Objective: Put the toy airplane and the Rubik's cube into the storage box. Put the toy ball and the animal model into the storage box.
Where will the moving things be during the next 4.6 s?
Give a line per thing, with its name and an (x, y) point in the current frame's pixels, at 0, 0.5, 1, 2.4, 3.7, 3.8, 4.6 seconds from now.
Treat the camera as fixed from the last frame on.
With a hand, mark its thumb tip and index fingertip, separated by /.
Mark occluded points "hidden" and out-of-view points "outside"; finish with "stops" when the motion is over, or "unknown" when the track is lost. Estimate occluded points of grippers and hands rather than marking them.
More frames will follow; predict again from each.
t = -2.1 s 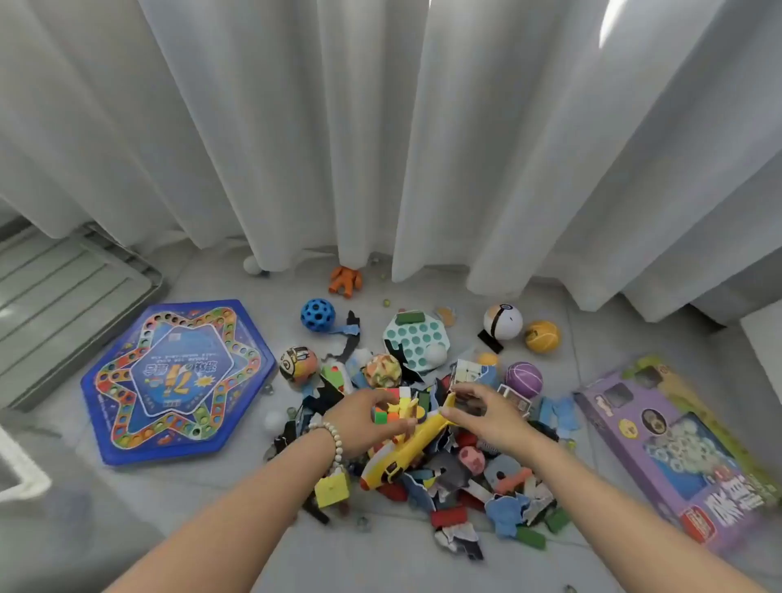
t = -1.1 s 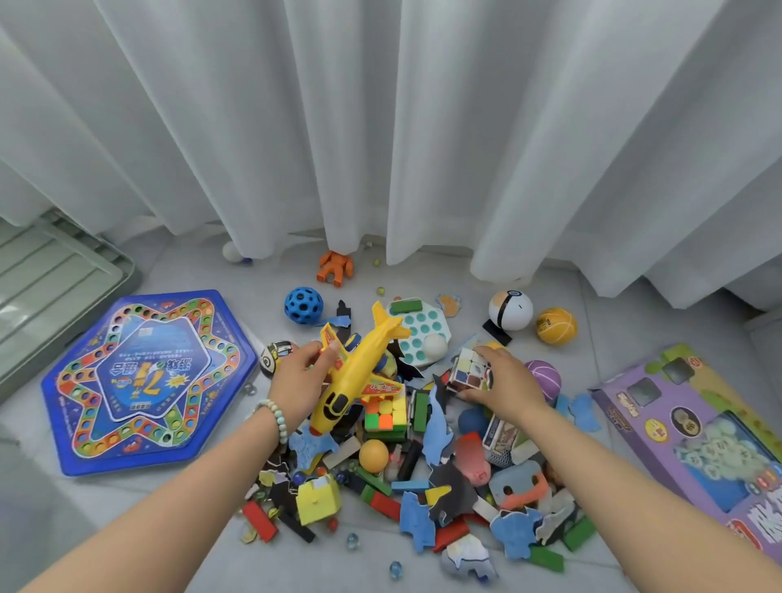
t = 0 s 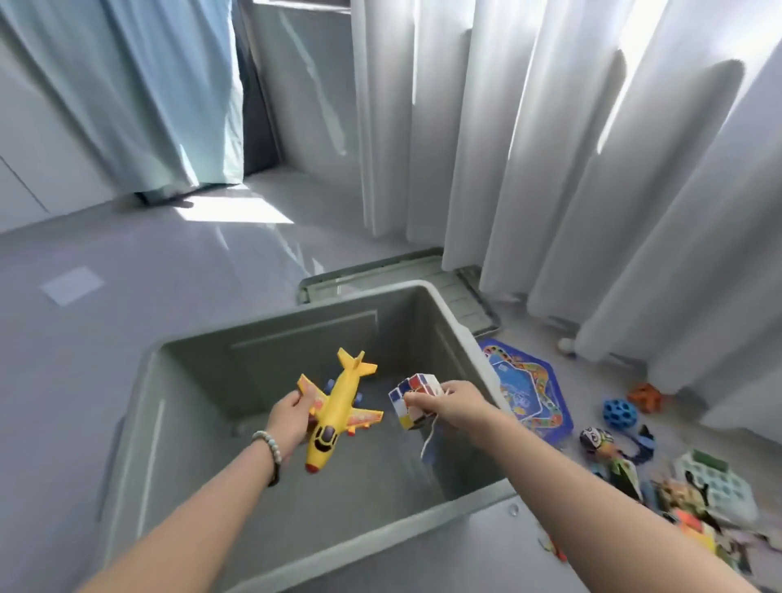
yellow toy airplane: (337, 408) (358, 440) stops
white-edged Rubik's cube: (415, 400) (406, 436) (403, 430) stops
ball with cartoon face print: (598, 443) (598, 443) hidden (589, 441) (315, 446) (320, 449) hidden
green and orange patterned ball: (679, 496) (679, 496) hidden (675, 495) (420, 444) (422, 436) hidden
left hand: (312, 383)/(322, 403) (327, 435)/(334, 439) (381, 374)/(374, 371) (614, 447)/(588, 421) (333, 469)/(319, 439) (337, 469)/(323, 439) (595, 360)/(572, 330)
right hand: (406, 396)/(421, 404) (412, 422)/(429, 419) (450, 400)/(457, 386) (663, 488)/(673, 475) (399, 460)/(412, 432) (407, 443)/(418, 423) (685, 421)/(693, 393)

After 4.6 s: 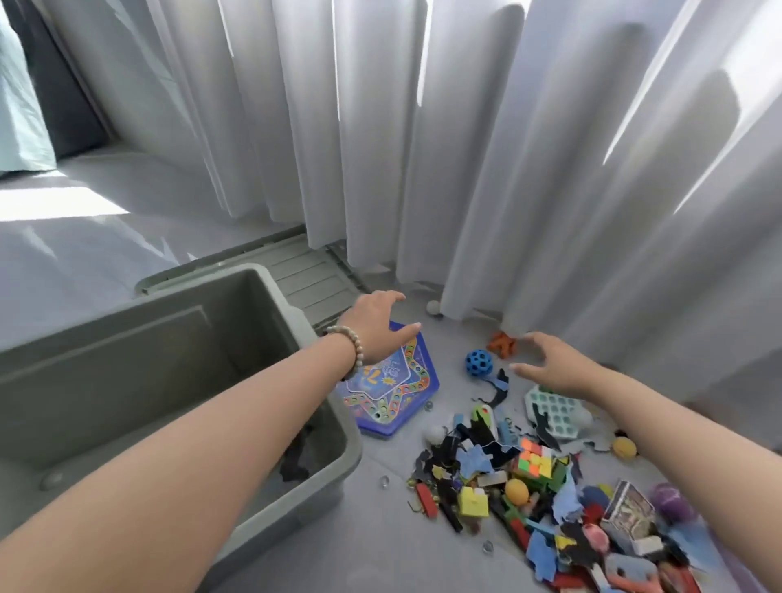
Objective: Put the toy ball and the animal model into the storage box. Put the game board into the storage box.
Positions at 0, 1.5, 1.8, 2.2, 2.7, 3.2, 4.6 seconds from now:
blue ball with holes: (479, 363) (465, 347) (475, 328) (299, 332) (159, 449) (136, 426) hidden
orange animal figure: (501, 345) (512, 354) (553, 344) (410, 339) (255, 435) hidden hidden
blue hexagonal game board: (386, 379) (386, 379) (386, 379) (386, 379) (386, 379) (386, 379) (405, 366)
left hand: (420, 321)/(404, 293) (473, 358)/(461, 338) (487, 342)/(466, 320) (338, 353)/(303, 330) (183, 444)/(162, 436) (217, 375)/(208, 361) (396, 352)/(345, 347)
right hand: (506, 365)/(517, 336) (503, 361)/(501, 355) (534, 350)/(537, 333) (376, 357)/(398, 312) (249, 429)/(277, 410) (272, 383)/(280, 366) (451, 372)/(454, 368)

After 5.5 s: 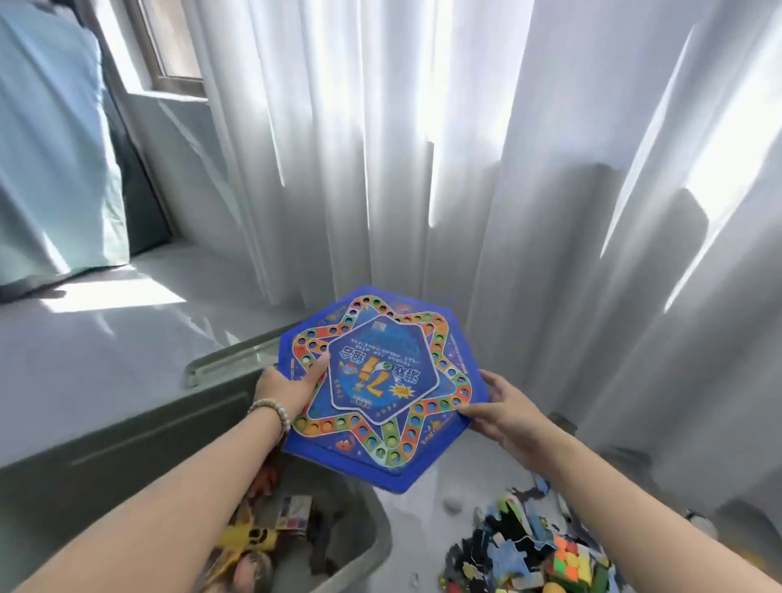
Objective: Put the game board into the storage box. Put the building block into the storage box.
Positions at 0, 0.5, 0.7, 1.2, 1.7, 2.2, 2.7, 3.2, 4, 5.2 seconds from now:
blue hexagonal game board: (381, 379) (221, 515) (226, 532) (248, 525) stops
bright stickerless Rubik's cube: (569, 562) (569, 562) (569, 562) (569, 562) (569, 562) (569, 562) (570, 554) (588, 552) (324, 460) (256, 546)
yellow cube building block: outside outside outside outside outside outside outside outside (246, 483) (241, 477)
left hand: (332, 346)/(305, 380) (152, 505)/(115, 545) (168, 509)/(117, 534) (222, 448)/(192, 440) (456, 418)/(432, 390) (516, 521)/(493, 481) outside/(507, 547) outside/(510, 574) (238, 486)/(229, 488) (472, 469)/(462, 445)
right hand: (455, 408)/(466, 374) (284, 511)/(301, 479) (289, 518)/(305, 485) (292, 481)/(301, 450) (556, 484)/(554, 443) (571, 556)/(573, 522) (554, 559)/(568, 524) (577, 551)/(593, 528) (305, 461)/(330, 438) (557, 499)/(562, 483)

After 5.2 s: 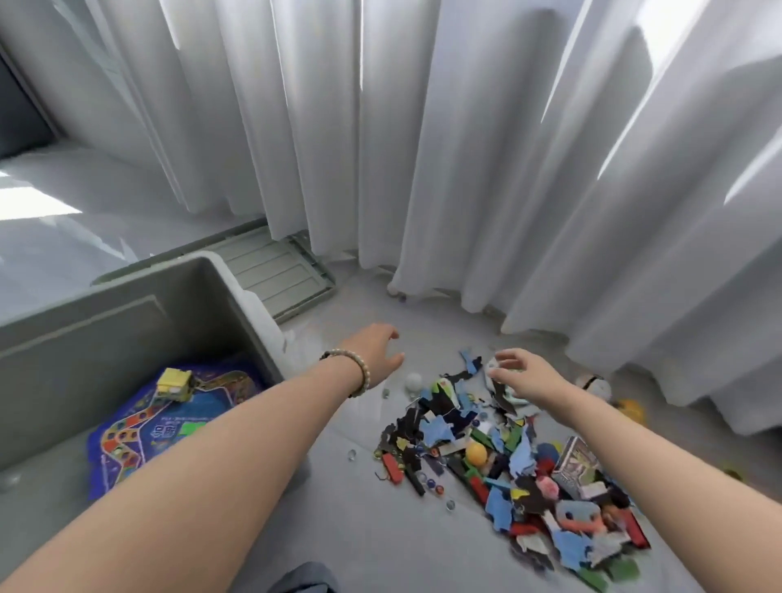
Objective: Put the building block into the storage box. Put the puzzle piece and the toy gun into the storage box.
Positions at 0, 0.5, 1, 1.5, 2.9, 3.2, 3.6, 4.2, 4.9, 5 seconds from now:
bunch of black and blue puzzle pieces: (442, 406) (442, 406) (448, 412) (474, 399) (485, 392) (498, 398) (513, 399) (513, 374) (237, 384) (227, 388)
white ping-pong ball: (413, 381) (413, 381) (413, 381) (413, 381) (415, 390) (433, 405) (460, 428) (323, 442) (76, 468) (89, 472)
orange ping-pong ball: (475, 454) (475, 454) (475, 454) (475, 454) (475, 454) (475, 454) (478, 452) (467, 380) (64, 438) (83, 442)
left hand: (404, 349)/(396, 330) (425, 427)/(405, 398) (421, 429)/(410, 408) (424, 430)/(414, 411) (426, 394)/(421, 381) (431, 381)/(421, 380) (484, 443)/(475, 435) (483, 385)/(462, 379) (70, 419)/(79, 441) (75, 432)/(84, 445)
right hand: (483, 369)/(490, 357) (453, 415)/(469, 395) (445, 425)/(464, 404) (472, 393)/(478, 393) (473, 395)/(477, 391) (486, 396)/(488, 398) (503, 394)/(504, 395) (507, 366)/(502, 368) (215, 376)/(216, 381) (206, 379)/(206, 384)

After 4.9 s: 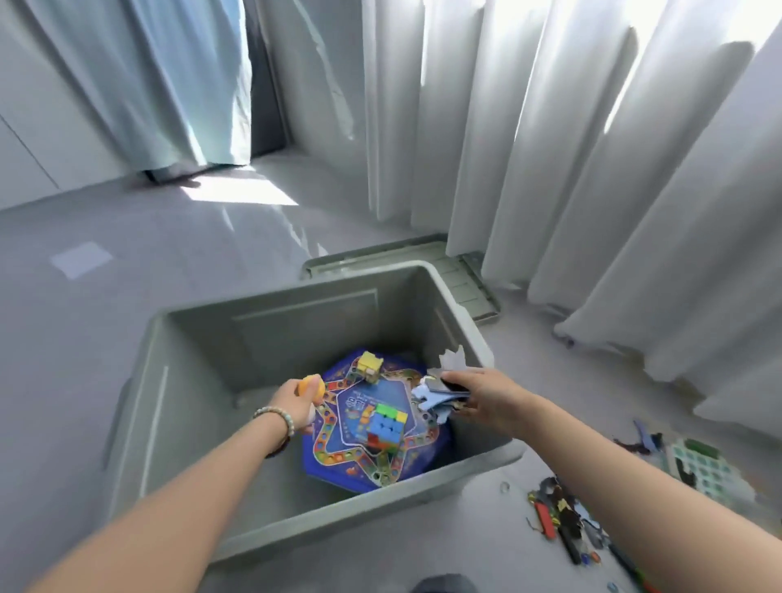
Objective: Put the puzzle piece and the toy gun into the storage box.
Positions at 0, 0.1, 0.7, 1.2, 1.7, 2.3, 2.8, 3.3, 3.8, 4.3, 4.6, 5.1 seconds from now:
bunch of black and blue puzzle pieces: (442, 386) (427, 386) (415, 396) stops
white ping-pong ball: (308, 413) (308, 418) (322, 407) stops
green and white toy gun: (611, 460) (611, 460) (611, 460) (611, 460) (611, 460) (611, 460) (611, 460) (610, 460) (606, 463) (625, 446) (555, 364) (323, 380)
small printed card box: outside outside outside outside outside outside (763, 564) (762, 556) (732, 520) (733, 474) (702, 367) (419, 380)
left hand: (317, 374)/(315, 393) (312, 385)/(312, 397) (420, 339)/(412, 323) (689, 438)/(666, 413) (716, 526)/(688, 498) (738, 548)/(720, 536) (661, 474)/(652, 467) (631, 467)/(609, 439) (632, 488)/(613, 445) (638, 420)/(621, 414) (560, 326)/(548, 329) (307, 365)/(306, 373)
right hand: (441, 376)/(437, 381) (425, 375)/(419, 379) (480, 351)/(484, 331) outside outside (776, 587)/outside (760, 555)/(769, 579) (754, 541)/(754, 550) (720, 513)/(745, 521) (732, 468)/(737, 475) (705, 373)/(705, 378) (394, 369)/(405, 386)

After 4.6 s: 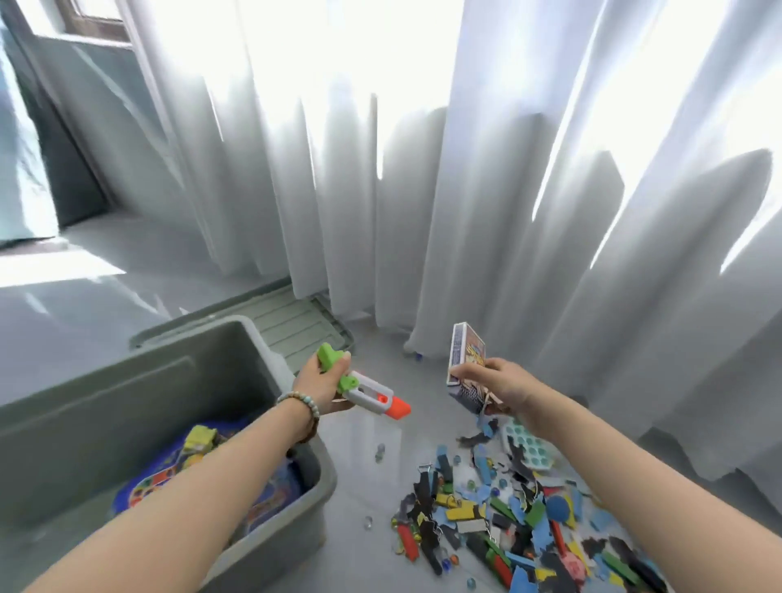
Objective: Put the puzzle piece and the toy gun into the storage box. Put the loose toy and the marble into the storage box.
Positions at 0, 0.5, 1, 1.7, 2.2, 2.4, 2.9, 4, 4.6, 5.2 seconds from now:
green and white toy gun: (363, 388) (122, 479) (170, 482) stops
small printed card box: (467, 359) (241, 441) (233, 422) stops
handful of dark loose toy pieces: hidden hidden hidden (420, 490) (420, 490) (420, 490) (422, 495) (416, 497) (428, 497) (391, 381)
flat yellow wooden blocks: (459, 509) (459, 509) (459, 509) (459, 509) (459, 509) (459, 509) (459, 509) (446, 504) (463, 502) (472, 403)
left hand: (348, 353)/(342, 358) (82, 470)/(85, 480) (145, 449)/(124, 445) (405, 399)/(394, 367) (425, 491)/(405, 461) (433, 522)/(413, 481) (439, 529)/(414, 483) (437, 509)/(423, 486) (444, 502)/(431, 480) (407, 381)/(392, 365)
right hand: (448, 369)/(457, 371) (181, 445)/(212, 457) (214, 438)/(237, 421) (512, 425)/(526, 403) (492, 498)/(500, 478) (468, 506)/(475, 484) (462, 511)/(469, 486) (450, 511)/(455, 501) (455, 511)/(454, 506) (460, 406)/(455, 413)

